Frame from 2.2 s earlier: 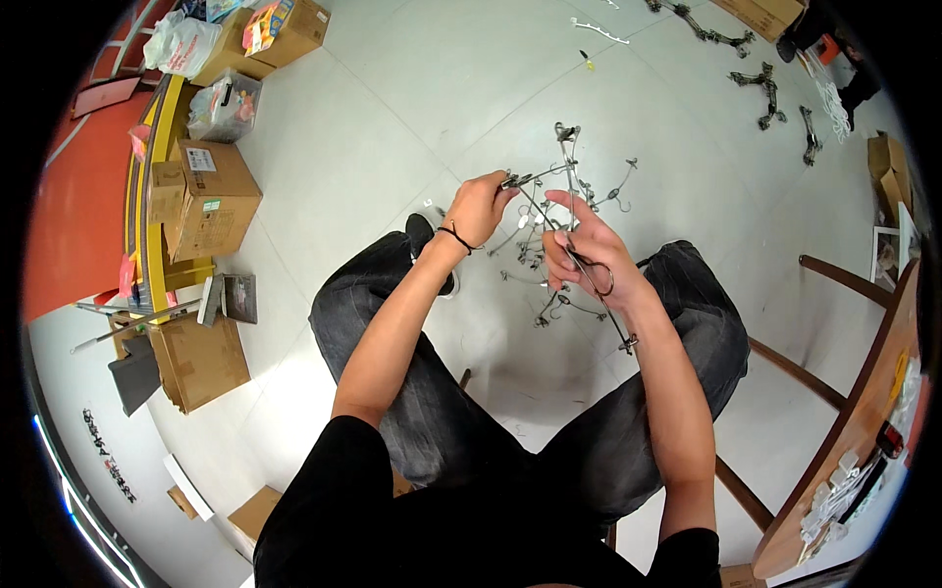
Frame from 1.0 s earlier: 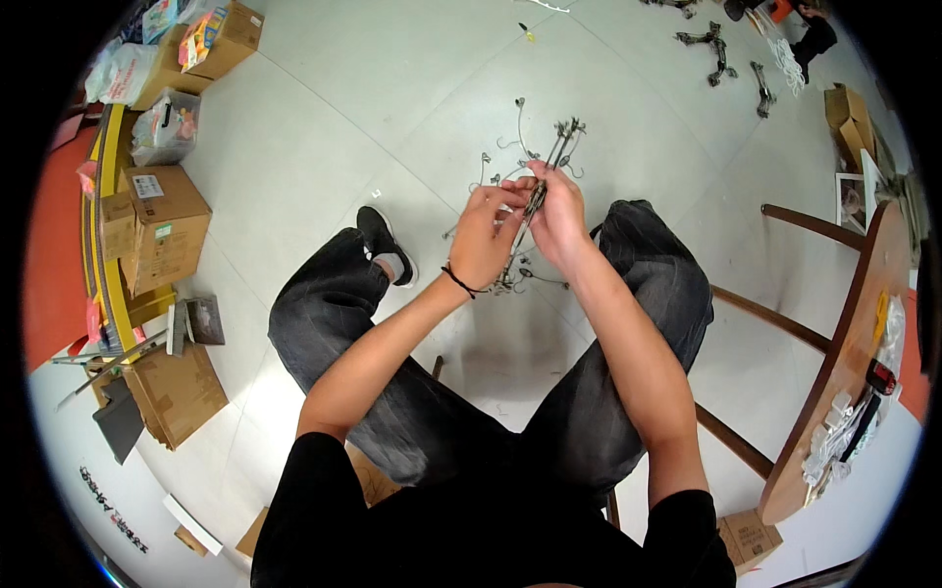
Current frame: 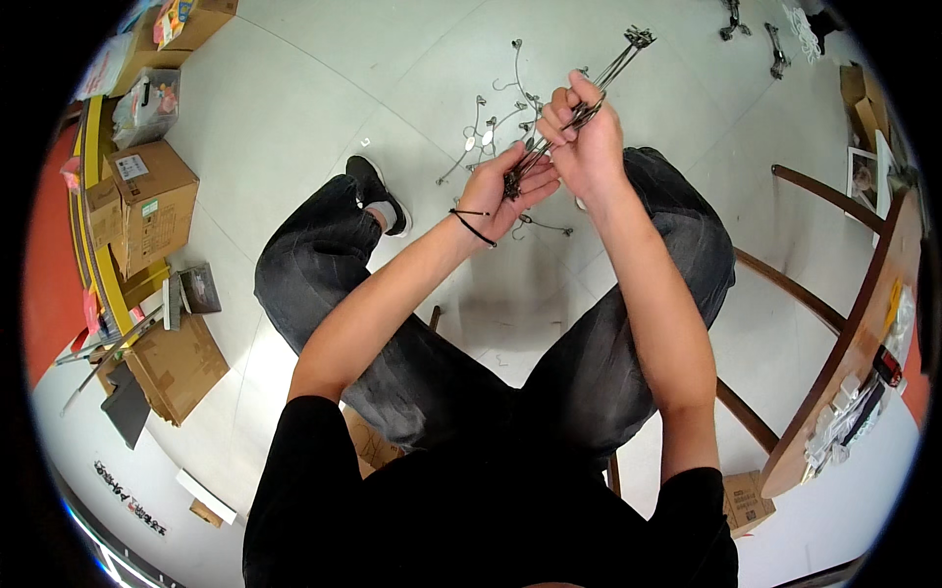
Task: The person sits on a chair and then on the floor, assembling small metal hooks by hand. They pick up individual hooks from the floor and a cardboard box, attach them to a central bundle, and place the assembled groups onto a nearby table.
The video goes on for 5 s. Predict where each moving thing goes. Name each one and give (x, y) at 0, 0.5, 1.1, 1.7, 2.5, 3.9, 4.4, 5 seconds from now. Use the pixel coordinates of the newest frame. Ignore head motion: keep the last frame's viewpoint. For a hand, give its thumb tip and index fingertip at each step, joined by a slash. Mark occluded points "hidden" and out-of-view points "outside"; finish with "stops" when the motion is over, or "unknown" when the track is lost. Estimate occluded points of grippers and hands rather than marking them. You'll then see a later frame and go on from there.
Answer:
bundle of metal clip hangers: (580, 115) (635, 52) (661, 83) (637, 87) (546, 137) (632, 128) (598, 129) (541, 166)
metal clip hanger: (525, 219) (525, 219) (525, 219) (525, 219) (525, 219) (492, 286) (511, 259) (536, 127)
left hand: (516, 144)/(547, 159) (486, 248)/(480, 253) (505, 258)/(505, 262) (516, 256)/(510, 257) (522, 127)/(523, 118) (489, 276)/(486, 287) (511, 259)/(506, 258) (516, 126)/(518, 144)
right hand: (578, 79)/(578, 103) (650, 22)/(646, 33) (667, 52)/(665, 69) (641, 54)/(639, 71) (535, 115)/(522, 135) (627, 91)/(614, 99) (587, 97)/(579, 107) (528, 142)/(526, 166)

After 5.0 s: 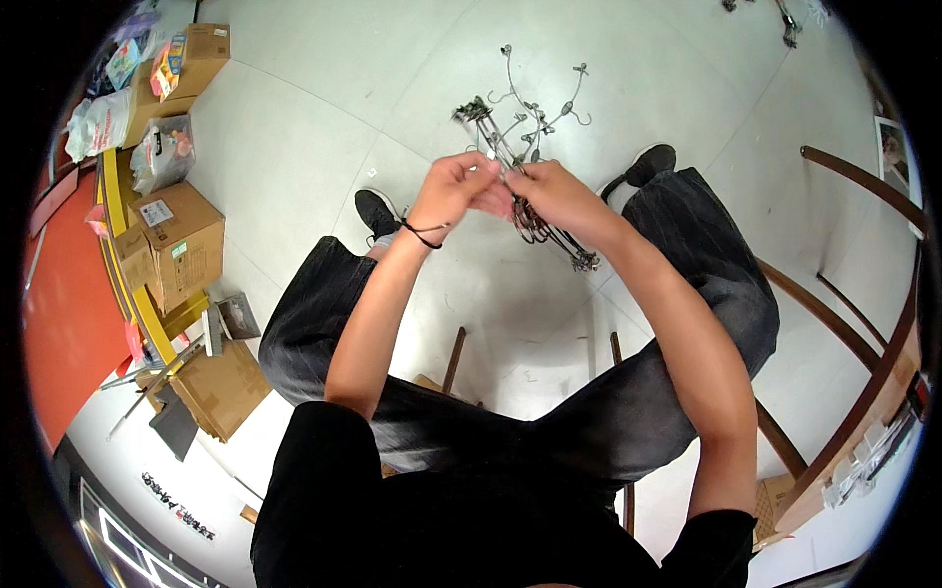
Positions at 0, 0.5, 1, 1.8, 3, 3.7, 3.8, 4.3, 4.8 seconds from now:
bundle of metal clip hangers: (524, 198) (584, 172) (568, 172) (601, 167) (525, 158) (605, 155) (646, 148) (694, 157) (623, 145)
metal clip hanger: (476, 163) (475, 168) (432, 157) hidden hidden hidden hidden hidden hidden
metal clip hanger: (501, 162) (501, 162) (501, 162) (491, 153) (423, 174) hidden hidden hidden hidden
metal clip hanger: (519, 157) (519, 157) (519, 157) (519, 157) hidden (535, 130) (526, 134) (553, 149) (489, 125)
left hand: (490, 159)/(497, 178) (468, 188)/(463, 186) (438, 177)/(436, 186) (489, 162)/(486, 171) (417, 195)/(420, 192) (491, 145)/(494, 148) (519, 141)/(515, 142) (578, 166)/(577, 159) (475, 122)/(479, 118)
right hand: (505, 175)/(510, 200) (570, 139)/(564, 155) (552, 147)/(549, 160) (587, 137)/(586, 150) (512, 127)/(500, 136) (605, 121)/(599, 134) (650, 111)/(642, 123) (695, 115)/(688, 127) (615, 107)/(608, 116)

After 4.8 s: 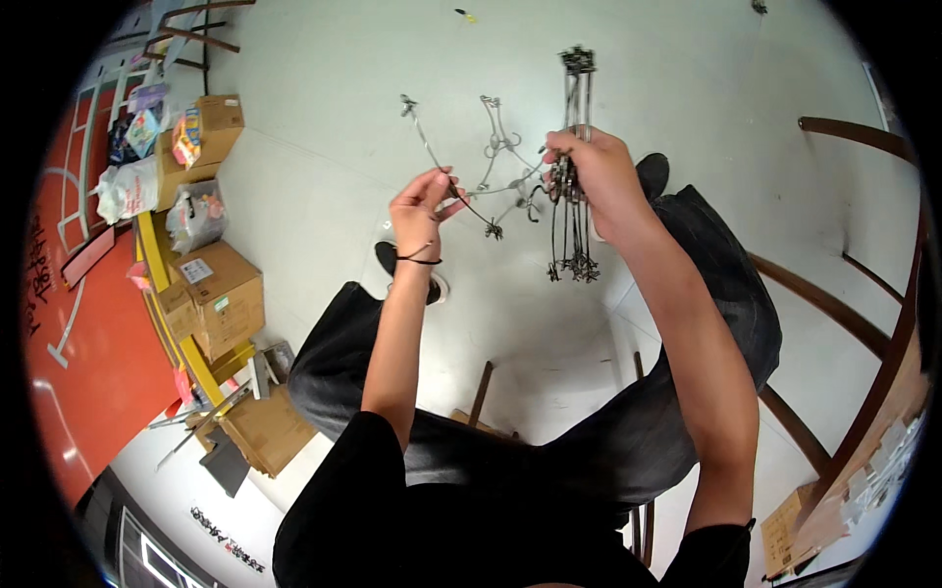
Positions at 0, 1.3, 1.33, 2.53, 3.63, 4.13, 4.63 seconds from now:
bundle of metal clip hangers: (568, 173) (474, 162) (496, 155) (530, 186) (478, 183) (453, 291) (484, 300)
left hand: (444, 178)/(449, 172) (498, 261)/(495, 268) (501, 254)/(497, 262) (484, 214)/(483, 218) (432, 236)/(436, 248) (415, 325)/(452, 303) (431, 316)/(457, 301)
right hand: (551, 139)/(550, 148) (448, 120)/(449, 133) (466, 116)/(466, 130) (522, 148)/(521, 151) (477, 148)/(463, 155) (423, 291)/(417, 290) (469, 275)/(469, 288)

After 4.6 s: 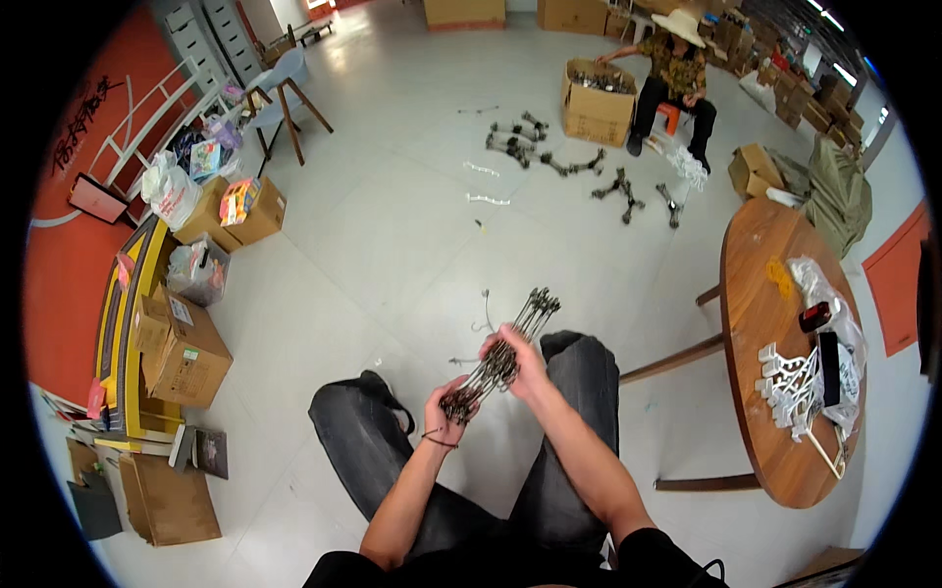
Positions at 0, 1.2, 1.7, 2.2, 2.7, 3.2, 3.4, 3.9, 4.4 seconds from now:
bundle of metal clip hangers: (497, 362) (509, 366) (515, 355) (556, 355) (557, 349) (554, 339) (531, 345) (520, 318) (504, 324)
yellow rubber band: hidden hidden hidden hidden (789, 298) (682, 289) (625, 286) (477, 280) (473, 291)
left hand: (447, 384)/(466, 380) (493, 411)/(498, 346) (504, 407)/(502, 397) (620, 268)/(618, 267) (780, 300)/(780, 297) (660, 252)/(663, 250) (484, 253)/(493, 248) (480, 279)/(480, 261) (480, 296)/(468, 271)
right hand: (507, 325)/(503, 336) (506, 331)/(501, 350) (521, 317)/(520, 335) (562, 325)/(558, 339) (566, 314)/(559, 333) (559, 314)/(550, 334) (536, 319)/(529, 338) (505, 298)/(514, 318) (482, 319)/(493, 322)

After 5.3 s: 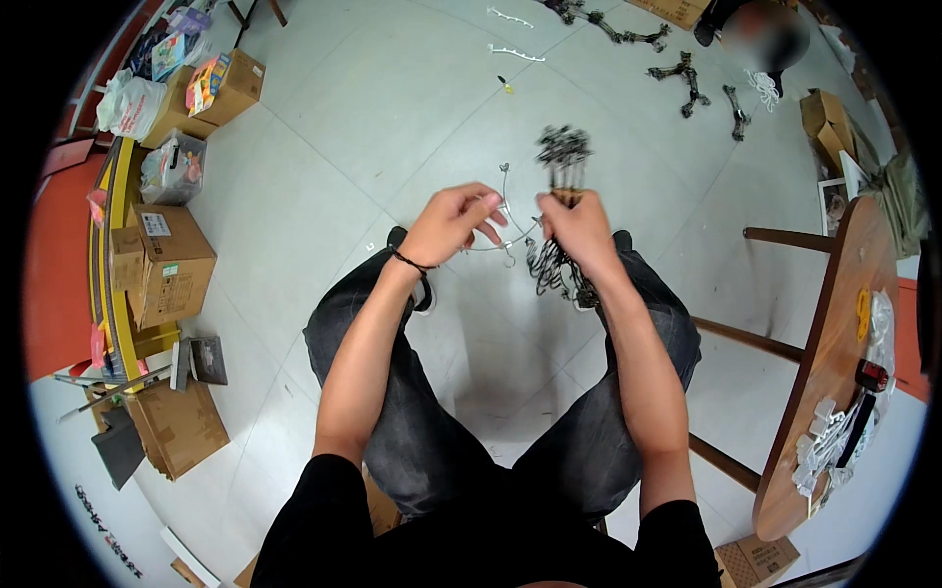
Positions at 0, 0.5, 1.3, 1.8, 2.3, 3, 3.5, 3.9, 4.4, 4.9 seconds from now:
bundle of metal clip hangers: (562, 235) (544, 246) (556, 238) (520, 240) (534, 230) (546, 224) (548, 184) (503, 260) (495, 233) (497, 240)
yellow rubber band: (564, 193) (539, 203) (509, 215) (481, 187) (512, 205) (557, 192) hidden hidden hidden hidden
left hand: (494, 199)/(501, 202) (518, 210)/(521, 199) (483, 224)/(467, 243) (436, 169)/(435, 142) (484, 173)/(484, 158) (442, 170)/(466, 176) (508, 252)/(506, 226) (455, 285)/(481, 256) (434, 154)/(441, 161) (415, 149)/(461, 150)
right hand: (539, 202)/(548, 226) (519, 216)/(526, 237) (534, 209)/(542, 226) (502, 208)/(508, 231) (506, 204)/(515, 214) (528, 196)/(532, 222) (583, 160)/(569, 166) (539, 273)/(534, 247) (527, 255)/(530, 243) (517, 273)/(524, 252)

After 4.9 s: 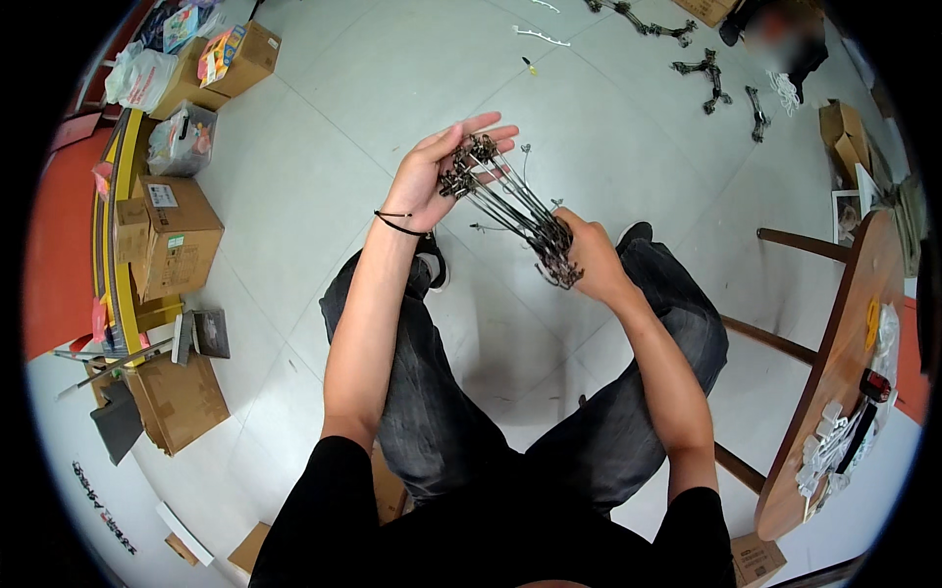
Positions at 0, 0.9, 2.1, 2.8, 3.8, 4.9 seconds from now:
bundle of metal clip hangers: (530, 218) (523, 200) (535, 225) (559, 241) (585, 218) (549, 240)
yellow rubber band: hidden hidden hidden (880, 322) hidden (505, 238)
left hand: (454, 117)/(499, 123) (507, 136)/(515, 135) (535, 192)/(516, 194) (868, 330)/(871, 328) (771, 232)/(751, 217) (499, 247)/(498, 231)
right hand: (546, 253)/(554, 232) (530, 236)/(537, 212) (522, 190)/(524, 200) (570, 169)/(567, 144) (599, 158)/(589, 167) (509, 252)/(521, 242)

